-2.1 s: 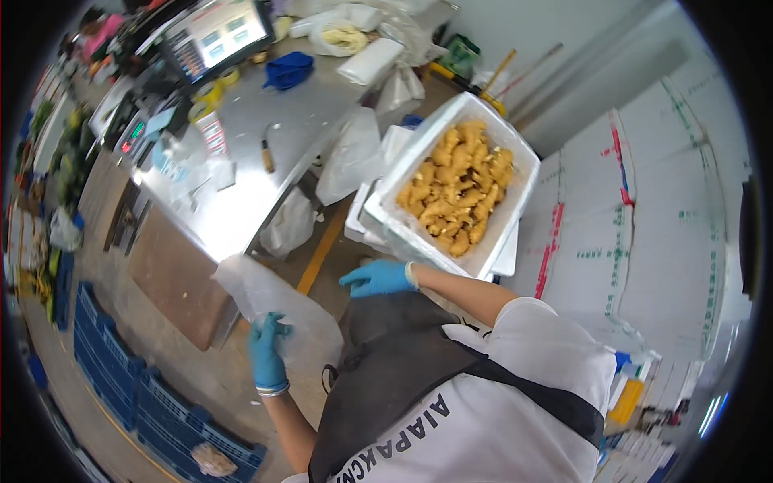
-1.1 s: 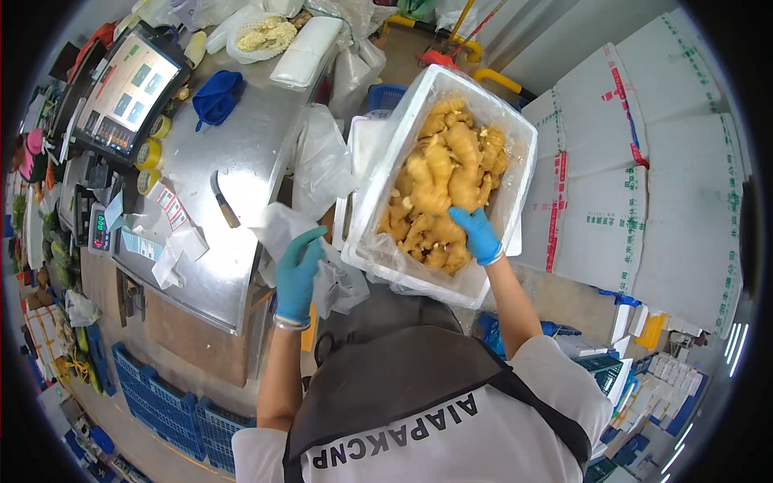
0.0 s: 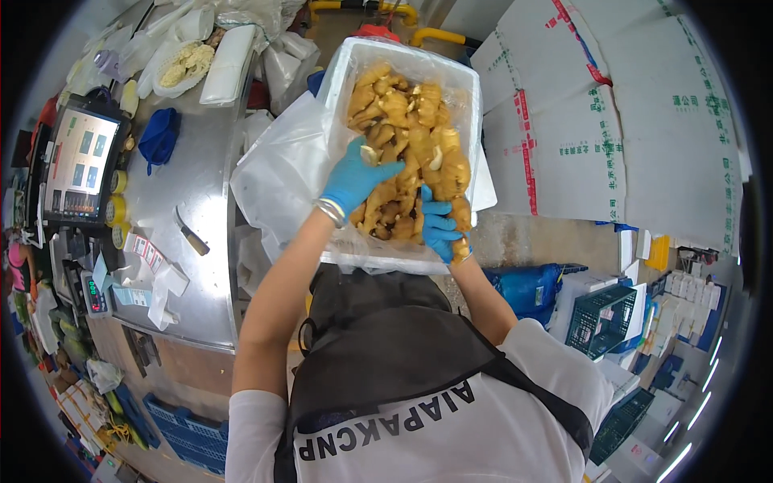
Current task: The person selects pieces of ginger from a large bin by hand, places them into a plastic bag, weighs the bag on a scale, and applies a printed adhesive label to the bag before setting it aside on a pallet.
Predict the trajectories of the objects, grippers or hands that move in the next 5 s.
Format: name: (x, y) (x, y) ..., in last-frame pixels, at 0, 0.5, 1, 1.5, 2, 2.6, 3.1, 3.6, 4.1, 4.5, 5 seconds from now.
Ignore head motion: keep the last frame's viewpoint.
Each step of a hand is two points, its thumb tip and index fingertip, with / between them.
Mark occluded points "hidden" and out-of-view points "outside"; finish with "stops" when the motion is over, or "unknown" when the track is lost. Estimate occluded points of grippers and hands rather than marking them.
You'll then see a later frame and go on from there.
clear plastic bag: (285, 175) (208, 225) (252, 240) (332, 229) (220, 206) (217, 317) (192, 316) (199, 318) stops
large branched ginger root: (444, 175) (351, 174) (355, 206) (478, 182) (410, 152) (223, 294) (198, 317) stops
curved knife with wooden handle: (191, 233) (191, 233) (191, 233) (191, 233) (191, 233) (191, 233) (191, 233) (215, 204) (428, 102) (437, 155) (407, 146)
left hand: (388, 163)/(366, 142) (206, 218)/(171, 178) (344, 213)/(334, 199) (386, 143)/(382, 139) (174, 206)/(162, 182) (255, 351)/(258, 354) (209, 358)/(216, 358) (196, 365)/(190, 367) (296, 233)/(290, 215) (352, 229)/(351, 217) (360, 194)/(366, 182)
right hand: (454, 188)/(422, 188) (377, 186)/(352, 212) (368, 228)/(371, 250) (479, 200)/(469, 206) (438, 169)/(407, 175) (228, 290)/(237, 304) (189, 268)/(194, 262) (222, 220)/(221, 210) (417, 112)/(442, 110) (425, 165)/(440, 160) (391, 168)/(391, 161)

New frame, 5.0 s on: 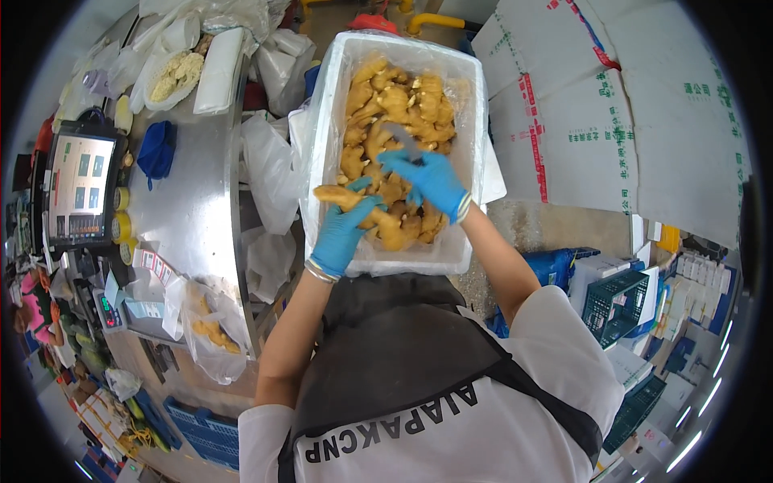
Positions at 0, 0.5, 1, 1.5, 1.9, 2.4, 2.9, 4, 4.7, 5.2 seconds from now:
curved knife with wooden handle: (408, 145) (428, 139) (450, 133) (416, 146) (367, 192) (441, 159) hidden (416, 166) (253, 257) (192, 299)
bunch of ginger pieces: (360, 210) (302, 242) (376, 211) (337, 187) (293, 171) (280, 178) (304, 240) (346, 178) (257, 301) (209, 353)
left hand: (361, 201)/(367, 186) (294, 229)/(297, 209) (383, 230)/(372, 195) (341, 184)/(338, 174) (313, 166)/(295, 165) (263, 180)/(275, 159) (289, 249)/(319, 210) (319, 195)/(333, 186) (251, 311)/(257, 282) (211, 366)/(209, 347)
right hand: (393, 171)/(393, 162) (423, 172)/(408, 154) (418, 165)/(411, 147) (413, 156)/(417, 158) (371, 222)/(368, 212) (429, 176)/(431, 184) (417, 233)/(409, 216) (405, 175)/(401, 185) (363, 141)/(368, 119) (202, 316)/(200, 311)

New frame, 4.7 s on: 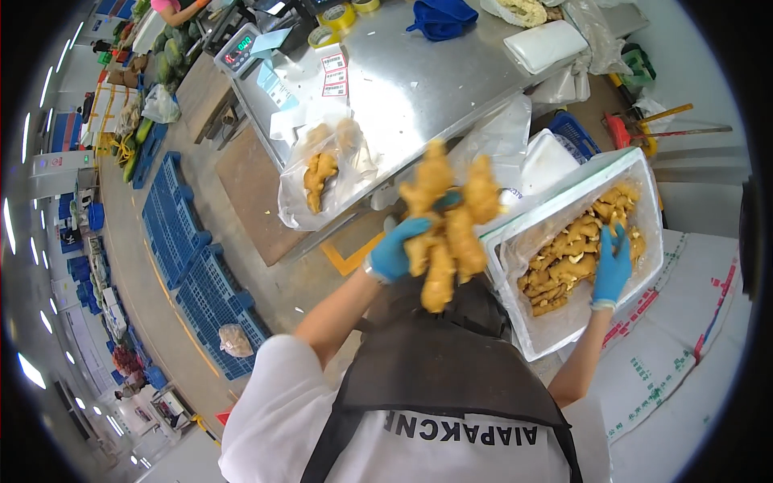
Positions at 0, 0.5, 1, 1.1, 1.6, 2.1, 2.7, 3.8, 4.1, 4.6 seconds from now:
clear plastic bag: (324, 173) (318, 159) (315, 144) (319, 149) (249, 181) (247, 205) (274, 202) stops
curved knife with wooden handle: (457, 185) (348, 132) (361, 134) (369, 142) (277, 143) (256, 176) (296, 175) (324, 175) (288, 177) (396, 146)
bunch of ginger pieces: (447, 223) (307, 184) (323, 148) (323, 150) (249, 177) (244, 204) (263, 208) stops
long narrow ginger piece: hidden hidden hidden hidden hidden hidden hidden hidden (221, 230) (384, 153)
left hand: (426, 220)/(448, 206) (287, 191)/(306, 177) (311, 158)/(324, 154) (293, 159)/(301, 155) (208, 223)/(199, 221) (235, 235)/(226, 236) (253, 243)/(255, 237) (258, 210)/(258, 206) (209, 235)/(210, 224) (271, 208)/(272, 202)
right hand: (599, 231)/(609, 222) (341, 154)/(342, 147) (348, 125)/(343, 129) (358, 130)/(349, 135) (267, 127)/(262, 143) (243, 175)/(243, 183) (288, 183)/(294, 179) (317, 184)/(319, 181) (279, 189)/(285, 181) (380, 159)/(394, 161)

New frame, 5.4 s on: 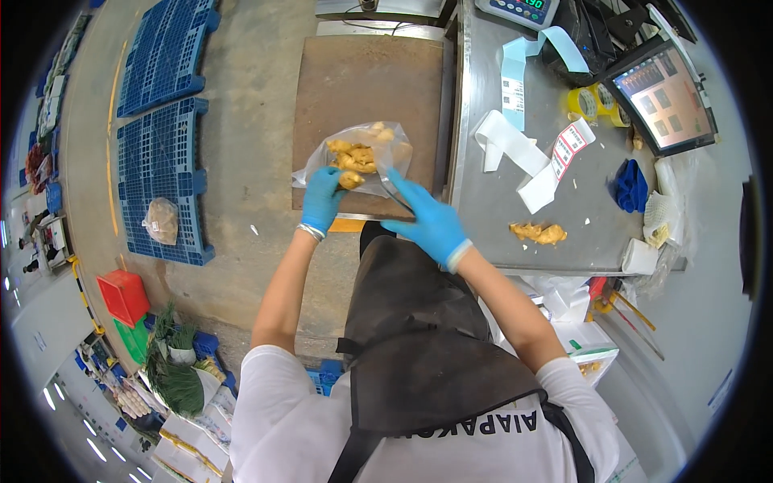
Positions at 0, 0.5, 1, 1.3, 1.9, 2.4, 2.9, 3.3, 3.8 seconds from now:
curved knife with wooden handle: (396, 196) (394, 171) (378, 222) (414, 233) hidden hidden (582, 238) stops
short ginger chunk: (350, 180) (396, 183) (383, 222) (429, 240) (584, 217) (575, 226) stops
left hand: (346, 189)/(348, 177) (381, 181)/(386, 174) (336, 159)/(336, 157) (358, 160)/(360, 158) (346, 217)/(348, 209) (308, 221)/(304, 214) (315, 210)/(296, 200) (316, 193)/(311, 194) (433, 182)/(423, 152)
right hand: (392, 220)/(394, 176) (389, 189)/(396, 167) (388, 228)/(382, 210) (421, 248)/(428, 222) (574, 218)/(591, 221) (595, 224)/(606, 219) (582, 236)/(594, 234) (485, 295)/(493, 278) (529, 350)/(545, 342)

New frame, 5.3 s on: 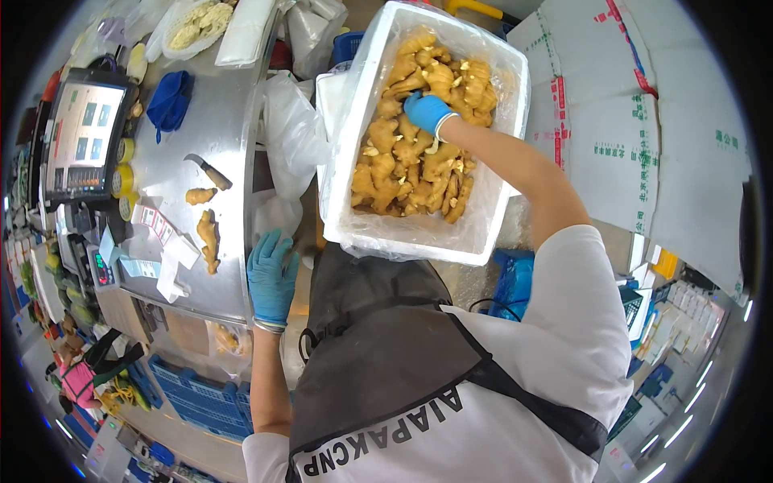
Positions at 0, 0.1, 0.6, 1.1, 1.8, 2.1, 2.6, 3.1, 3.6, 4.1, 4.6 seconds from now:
clear plastic bag: (230, 343) (230, 343) (230, 343) (230, 343) (230, 343) (230, 343) (230, 343) (230, 343) (232, 333) (235, 327) (218, 339)
bunch of ginger pieces: (236, 342) (236, 342) (236, 342) (236, 342) (236, 342) (236, 342) (236, 342) (236, 342) (236, 342) (236, 342) (217, 350)
small ginger nub: hidden hidden hidden hidden hidden (440, 136) (435, 128) (327, 134) (232, 357) hidden hidden
left hand: (295, 258)/(290, 243) (297, 266)/(291, 251) (338, 244)/(336, 227) (435, 175)/(410, 128) (427, 176)/(423, 153) (417, 160)/(394, 118) (423, 140)/(401, 124) (275, 279)/(264, 263) (252, 357)/(256, 360) (253, 355)/(259, 365) (217, 369)/(220, 366)
right hand: (420, 115)/(414, 104) (422, 115)/(422, 115) (453, 134)/(440, 127) (478, 149)/(479, 139) (409, 109)/(424, 120) (420, 145)/(429, 132) (422, 136)/(433, 121) (310, 157)/(310, 136) (236, 361)/(232, 350) (245, 346)/(242, 336) (233, 288)/(227, 281)

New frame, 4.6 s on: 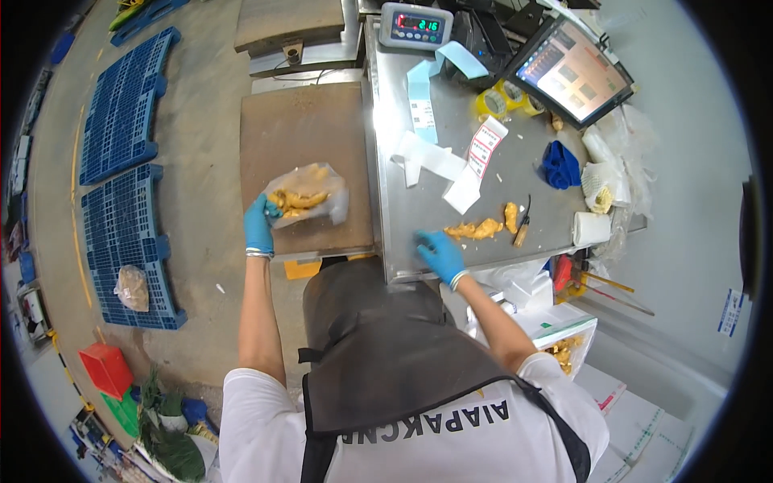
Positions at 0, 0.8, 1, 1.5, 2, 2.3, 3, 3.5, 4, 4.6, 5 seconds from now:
clear plastic bag: (307, 197) (412, 245) (427, 242) (429, 234) (419, 231) (413, 230) (405, 216) (411, 215) (407, 217) (424, 229) (419, 234)
bunch of ginger pieces: (297, 200) (420, 252) hidden hidden hidden hidden hidden hidden hidden hidden hidden
left hand: (262, 200)/(271, 207) (382, 281)/(386, 244) (418, 276)/(432, 253) (441, 250)/(446, 198) (439, 265)/(443, 251) (438, 271)/(430, 265) (445, 247)/(451, 232) (461, 264)/(455, 255) (470, 258)/(458, 247) (438, 204)/(436, 203) (455, 176)/(441, 163)
right hand: (422, 247)/(422, 233) (464, 248)/(457, 257) (472, 260)/(453, 249) (463, 258)/(471, 220) (441, 256)/(448, 217) (455, 219)/(455, 212) (447, 249)/(445, 244) (450, 213)/(454, 214) (447, 209)/(452, 207) (474, 180)/(476, 180) (456, 186)/(475, 171)

